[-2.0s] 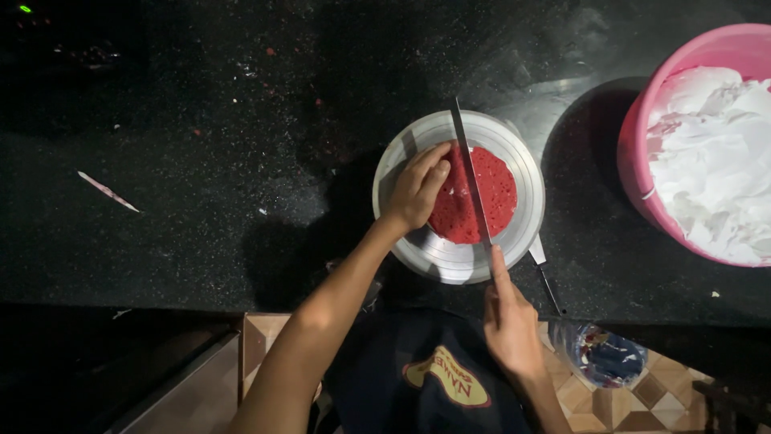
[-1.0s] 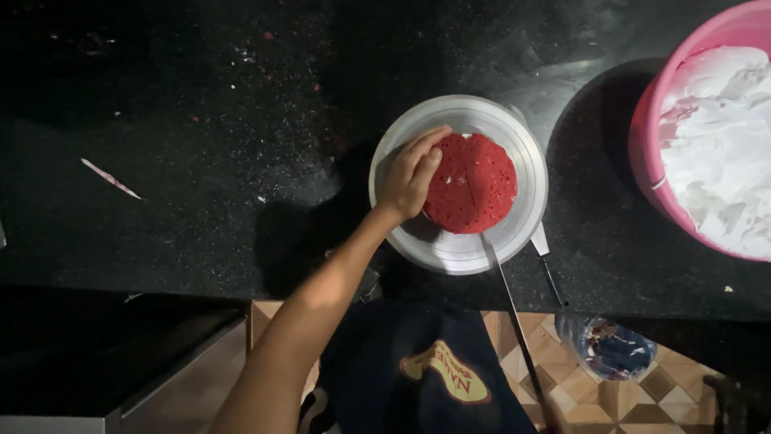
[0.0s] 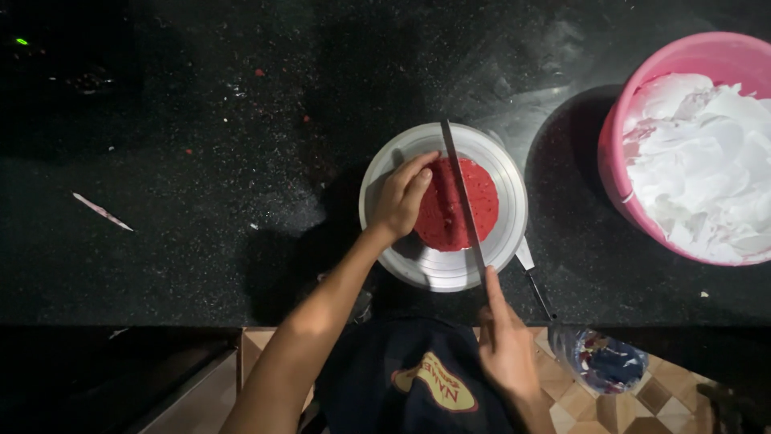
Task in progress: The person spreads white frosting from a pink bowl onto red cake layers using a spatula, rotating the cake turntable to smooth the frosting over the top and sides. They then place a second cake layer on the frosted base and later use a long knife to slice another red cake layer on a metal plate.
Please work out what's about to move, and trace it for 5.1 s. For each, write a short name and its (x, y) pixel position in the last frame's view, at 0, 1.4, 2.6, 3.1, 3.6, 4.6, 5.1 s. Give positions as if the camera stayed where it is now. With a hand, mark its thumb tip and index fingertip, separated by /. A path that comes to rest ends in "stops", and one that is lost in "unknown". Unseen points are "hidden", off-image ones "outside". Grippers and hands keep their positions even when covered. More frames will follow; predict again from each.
long knife with dark handle: (473, 233) (464, 229) hidden (338, 278) (369, 304) (377, 320) (380, 320)
round metal cake turntable: (443, 207) (443, 207) (446, 224) (451, 220) (451, 220) (444, 219) (446, 216)
round red cake: (454, 204) (454, 204) (454, 220) (462, 214) (462, 214) (451, 212) (454, 211)
dark grey cloth: (358, 304) (358, 304) (358, 304) (319, 303) (299, 278) (256, 292) (256, 292)
left hand: (425, 170)/(434, 153) (421, 172)/(430, 157) (364, 201)/(371, 177) (322, 295)/(315, 275) (297, 260)/(284, 252) (370, 231)/(374, 227) (373, 233)/(377, 230)

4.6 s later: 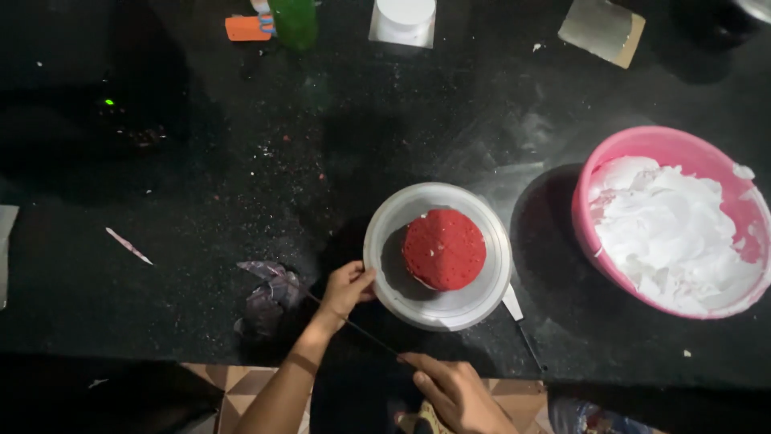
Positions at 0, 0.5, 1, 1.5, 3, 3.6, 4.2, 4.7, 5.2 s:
long knife with dark handle: (376, 341) (380, 343) (637, 248) (576, 298) (511, 294) (524, 303) (523, 310) (521, 307) (518, 306)
round metal cake turntable: (437, 256) (440, 254) (434, 255) (446, 262) (422, 265) (428, 265) stops
round red cake: (443, 250) (447, 249) (442, 249) (450, 261) (430, 265) (436, 263) stops
left hand: (372, 270)/(376, 267) (375, 271)/(379, 270) (460, 275)/(451, 226) (435, 264)/(420, 222) (385, 260)/(387, 232) (376, 251)/(386, 225) (379, 257)/(392, 233) stops
right hand: (417, 370)/(403, 352) (412, 369)/(401, 353) (579, 321)/(587, 305) (559, 359)/(580, 327) (508, 348)/(524, 310) (518, 352)/(536, 314) (516, 353)/(536, 318) (515, 350)/(534, 314) (512, 348)/(530, 313)

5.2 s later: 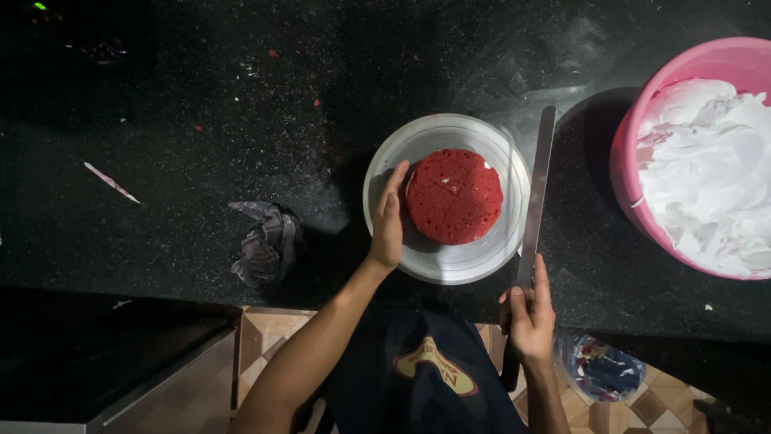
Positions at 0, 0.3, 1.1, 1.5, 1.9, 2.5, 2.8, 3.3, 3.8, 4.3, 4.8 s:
long knife with dark handle: (529, 248) (528, 245) (477, 229) (467, 225) (461, 228) (459, 230) (459, 232) (488, 290) (532, 376) (438, 255) (209, 221)
dark grey cloth: (265, 242) (265, 242) (265, 242) (265, 242) (265, 242) (265, 242) (265, 242) (265, 242) (265, 242) (238, 226) (230, 234)
left hand: (389, 193)/(401, 163) (391, 191)/(402, 161) (392, 174)/(402, 143) (407, 174)/(413, 144) (413, 179)/(417, 146) (416, 181)/(419, 149) (417, 180)/(420, 149) (415, 178)/(422, 147) (413, 171)/(424, 140) (264, 234)/(246, 211) (201, 216)/(193, 210)
right hand: (516, 291)/(541, 257) (516, 288)/(539, 254) (486, 294)/(496, 251) (476, 291)/(484, 248) (474, 292)/(480, 251) (472, 293)/(479, 252) (476, 296)/(480, 254) (507, 371)/(508, 327) (559, 426)/outside (449, 319)/(452, 293) (281, 262)/(287, 267)

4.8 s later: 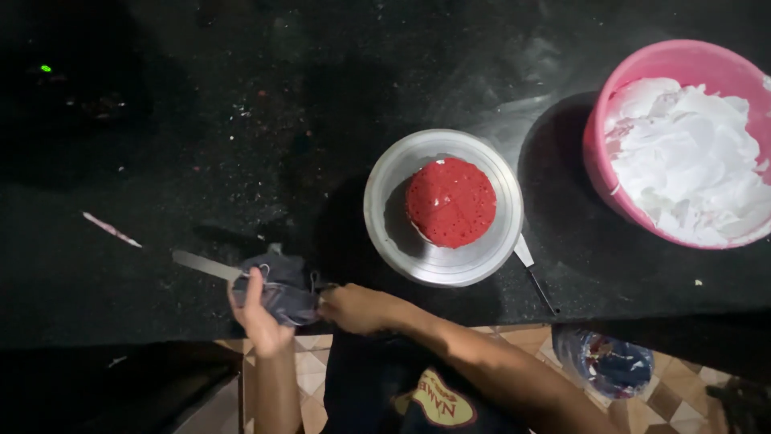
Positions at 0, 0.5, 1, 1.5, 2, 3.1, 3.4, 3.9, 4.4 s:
long knife with dark handle: (259, 278) (432, 325) (600, 294) (618, 269) (591, 277) (562, 276) (542, 254) (519, 239) (511, 239)
round metal cake turntable: (443, 207) (443, 207) (455, 216) (455, 219) (456, 226) (451, 229) (448, 226) (456, 222) (455, 220)
round red cake: (451, 203) (451, 203) (462, 213) (462, 216) (462, 225) (455, 226) (454, 223) (461, 222) (461, 213)
dark grey cloth: (277, 289) (263, 281) (290, 277) stops
left hand: (251, 274)/(241, 267) (248, 257)/(240, 255) (399, 272)/(398, 261) (380, 251)/(371, 232) (375, 237)/(368, 219) (384, 269)/(380, 250) (382, 267)/(380, 252) (386, 262)/(385, 247) (384, 260)/(383, 244)
right hand: (327, 316)/(331, 319) (464, 345)/(465, 344) (588, 342)/(580, 336) (577, 339)/(605, 310) (561, 338)/(585, 309) (547, 333)/(565, 302) (542, 312)/(556, 273) (533, 303)/(539, 264) (527, 303)/(533, 262)

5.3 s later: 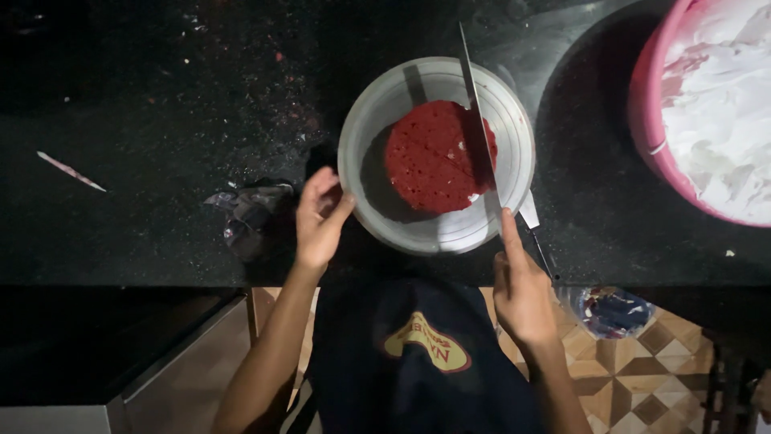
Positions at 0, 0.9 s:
long knife with dark handle: (490, 181) (484, 152)
left hand: (353, 198)/(336, 170) (472, 160)/(471, 115)

